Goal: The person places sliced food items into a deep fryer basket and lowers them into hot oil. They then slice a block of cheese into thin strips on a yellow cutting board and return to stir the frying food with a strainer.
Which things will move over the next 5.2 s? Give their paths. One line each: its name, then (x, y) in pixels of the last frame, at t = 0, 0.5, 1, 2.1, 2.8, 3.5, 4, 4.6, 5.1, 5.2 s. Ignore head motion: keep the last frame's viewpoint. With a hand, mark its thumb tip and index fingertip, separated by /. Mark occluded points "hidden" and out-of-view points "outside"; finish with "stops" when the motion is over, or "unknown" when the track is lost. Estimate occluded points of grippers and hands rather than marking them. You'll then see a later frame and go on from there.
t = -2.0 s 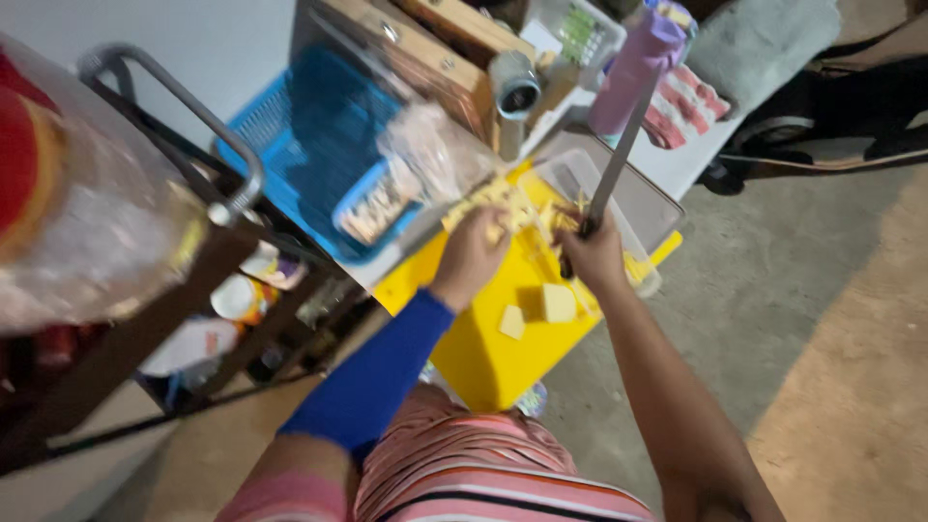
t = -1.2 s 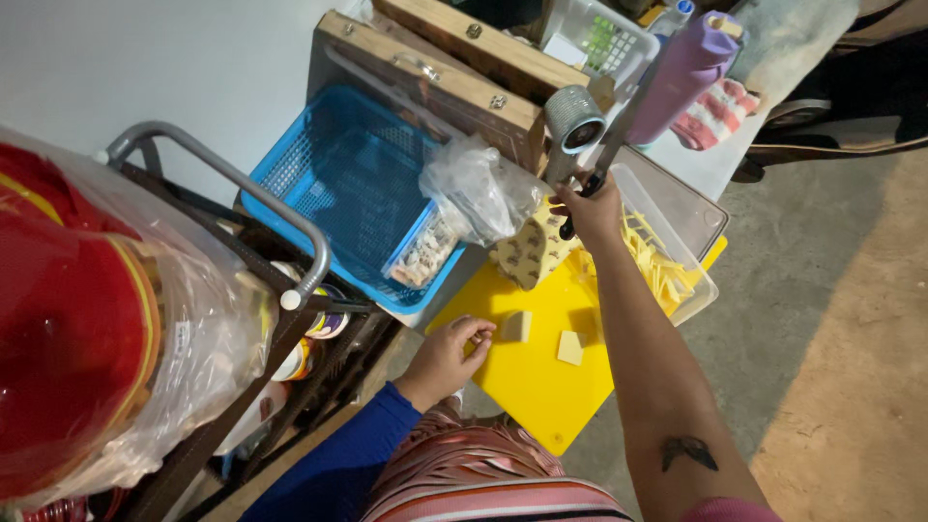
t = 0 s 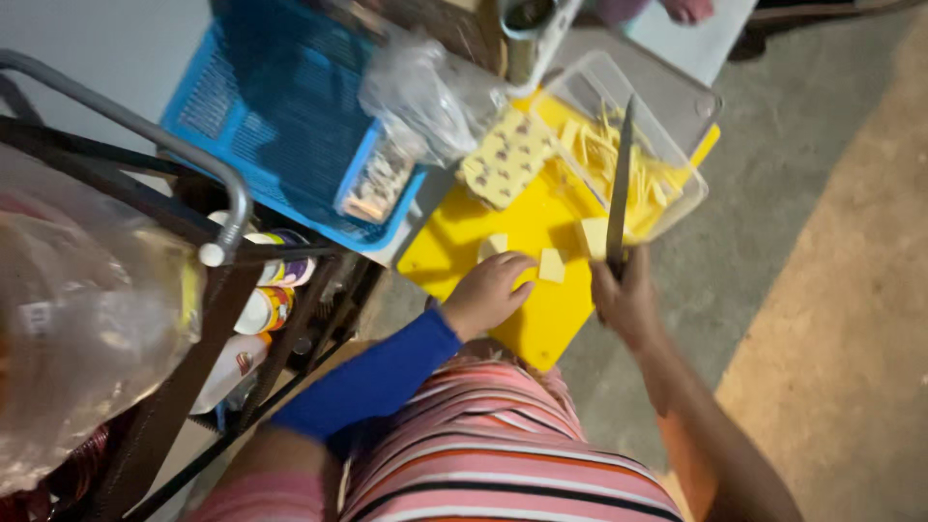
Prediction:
kitchen knife with black handle: (619, 196) (583, 317) (571, 311) (562, 312) stops
left hand: (531, 288)/(534, 265) (553, 286)/(560, 248) (550, 297)/(554, 259) (549, 300)/(554, 269) stops
right hand: (596, 265)/(611, 265) (583, 372)/(595, 363) (571, 353)/(584, 341) (563, 358)/(566, 333) (564, 359)/(567, 332) (567, 367)/(571, 336) stops

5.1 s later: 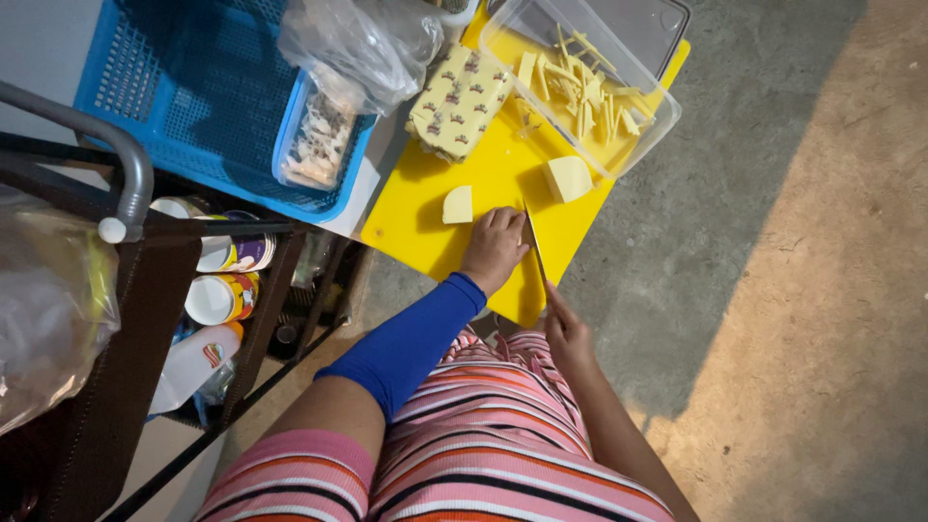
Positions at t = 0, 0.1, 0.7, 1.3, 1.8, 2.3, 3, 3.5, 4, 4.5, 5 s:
kitchen knife with black handle: (541, 265) (542, 263) (540, 263) (541, 264) (539, 266) (540, 263) (536, 266) (536, 265) (534, 266) (549, 269) (571, 254)
small cheese piece: hidden hidden hidden hidden hidden hidden hidden hidden hidden (514, 226) (536, 228)
left hand: (526, 249)/(523, 216) (525, 249)/(523, 216) (523, 250)/(522, 218) (522, 251)/(520, 216) (522, 252)/(521, 218) (521, 251)/(519, 216) (521, 250)/(519, 217) (519, 251)/(517, 217) (519, 251)/(518, 219) (536, 228)/(527, 199) (533, 201)/(541, 197)
right hand: (551, 317)/(550, 287) (553, 317)/(551, 288) (548, 318)/(551, 288) (553, 318)/(553, 288) (546, 316)/(549, 290) (548, 315)/(547, 291) (543, 313)/(545, 288) (544, 314)/(544, 290) (541, 316)/(545, 290) (561, 304)/(555, 277) (601, 276)/(584, 250)

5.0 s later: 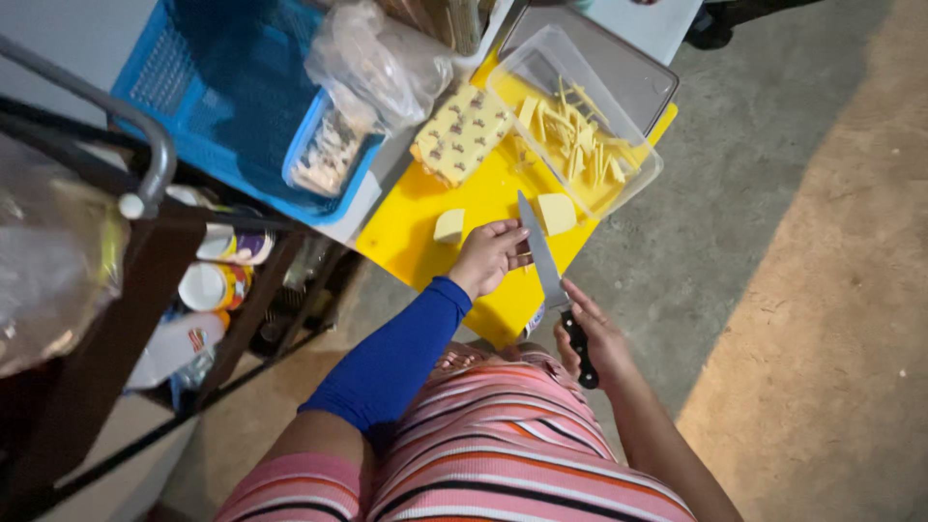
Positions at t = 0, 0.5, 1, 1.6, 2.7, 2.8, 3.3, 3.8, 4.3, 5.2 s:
kitchen knife with black handle: (551, 283) (596, 295) (600, 279) (629, 217) (523, 284) (519, 284) (511, 290) (512, 291) (514, 288) (519, 295)
small cheese piece: (522, 255) (526, 248) (523, 247) hidden (503, 256) (505, 255) (503, 255) (503, 255) (502, 258) (502, 267)
left hand: (522, 230)/(530, 226) (510, 249)/(506, 242) (526, 258)/(513, 239) (552, 174)/(539, 155) (505, 276)/(499, 237) (505, 274)/(499, 237) (500, 273)/(499, 238) (501, 274)/(500, 239) (502, 273)/(500, 238) (504, 281)/(502, 249)
right hand: (576, 306)/(564, 280) (622, 337)/(626, 312) (629, 308)/(633, 290) (658, 254)/(665, 232) (534, 335)/(535, 305) (526, 334)/(528, 303) (512, 331)/(514, 304) (510, 331)/(513, 304) (515, 332)/(518, 303) (525, 349)/(527, 318)

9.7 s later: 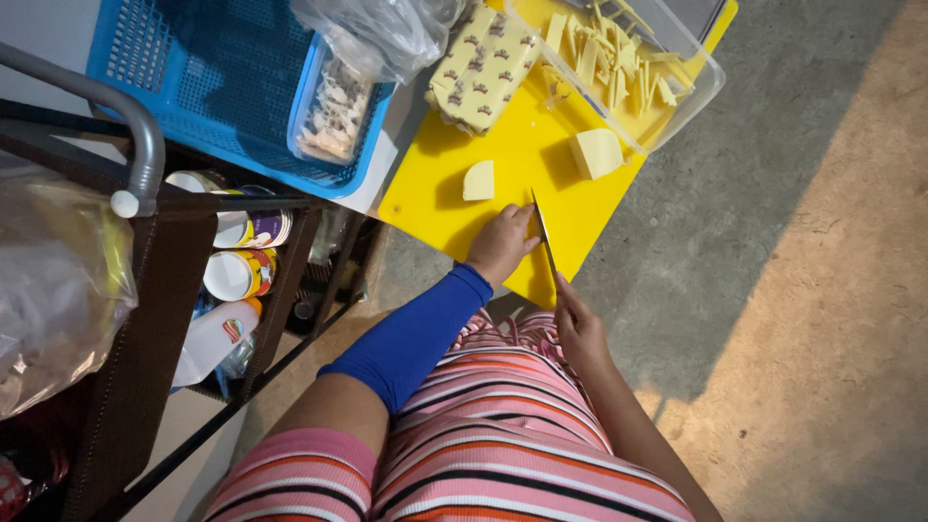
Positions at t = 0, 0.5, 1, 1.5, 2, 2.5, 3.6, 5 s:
kitchen knife with black handle: (550, 255) (553, 256) (554, 256) (554, 256) (548, 255) (547, 256) (564, 272) (636, 256)
small cheese piece: (534, 225) (535, 224) (535, 224) (539, 224) (541, 225) (542, 225) (546, 209) (543, 213)
left hand: (536, 242)/(530, 208) (537, 241)/(530, 208) (538, 242)/(531, 204) (533, 239)/(535, 223) (530, 239)/(533, 224) (531, 239)/(533, 224) (545, 211)/(548, 200) (547, 225)/(528, 202)
right hand: (557, 307)/(558, 278) (565, 303)/(563, 278) (566, 304)/(564, 278) (562, 306)/(562, 278) (552, 309)/(554, 282) (551, 307)/(553, 280) (584, 301)/(578, 268) (668, 285)/(679, 266)

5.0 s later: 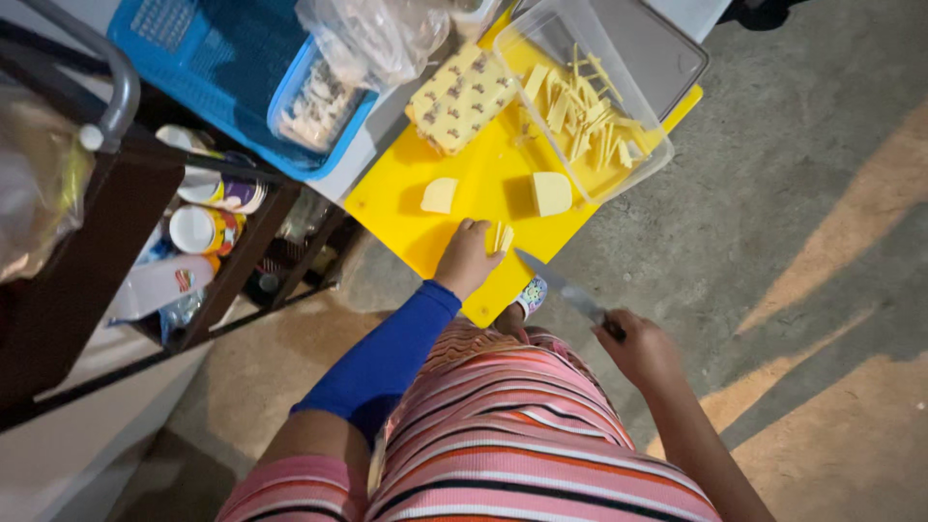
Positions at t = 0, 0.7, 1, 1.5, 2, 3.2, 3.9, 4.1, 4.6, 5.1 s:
kitchen knife with black handle: (573, 296) (564, 264) (578, 263) (639, 265) (524, 265) (496, 270) stops
small cheese piece: (499, 238) (501, 224) (502, 218) hidden hidden hidden hidden hidden hidden hidden
small cheese wedge: (439, 196) (439, 196) (439, 196) (439, 196) (441, 194) (482, 237) stops
left hand: (500, 249)/(487, 224) (505, 231)/(499, 221) (510, 217)/(499, 204) (570, 143)/(561, 110) (445, 225)/(440, 168) (476, 253)/(479, 216) stops
right hand: (594, 329)/(609, 314) (584, 299)/(595, 285) (600, 302)/(611, 289) (635, 308)/(632, 302) (534, 307)/(538, 296) (498, 326)/(501, 292) (494, 319)/(499, 288) stops

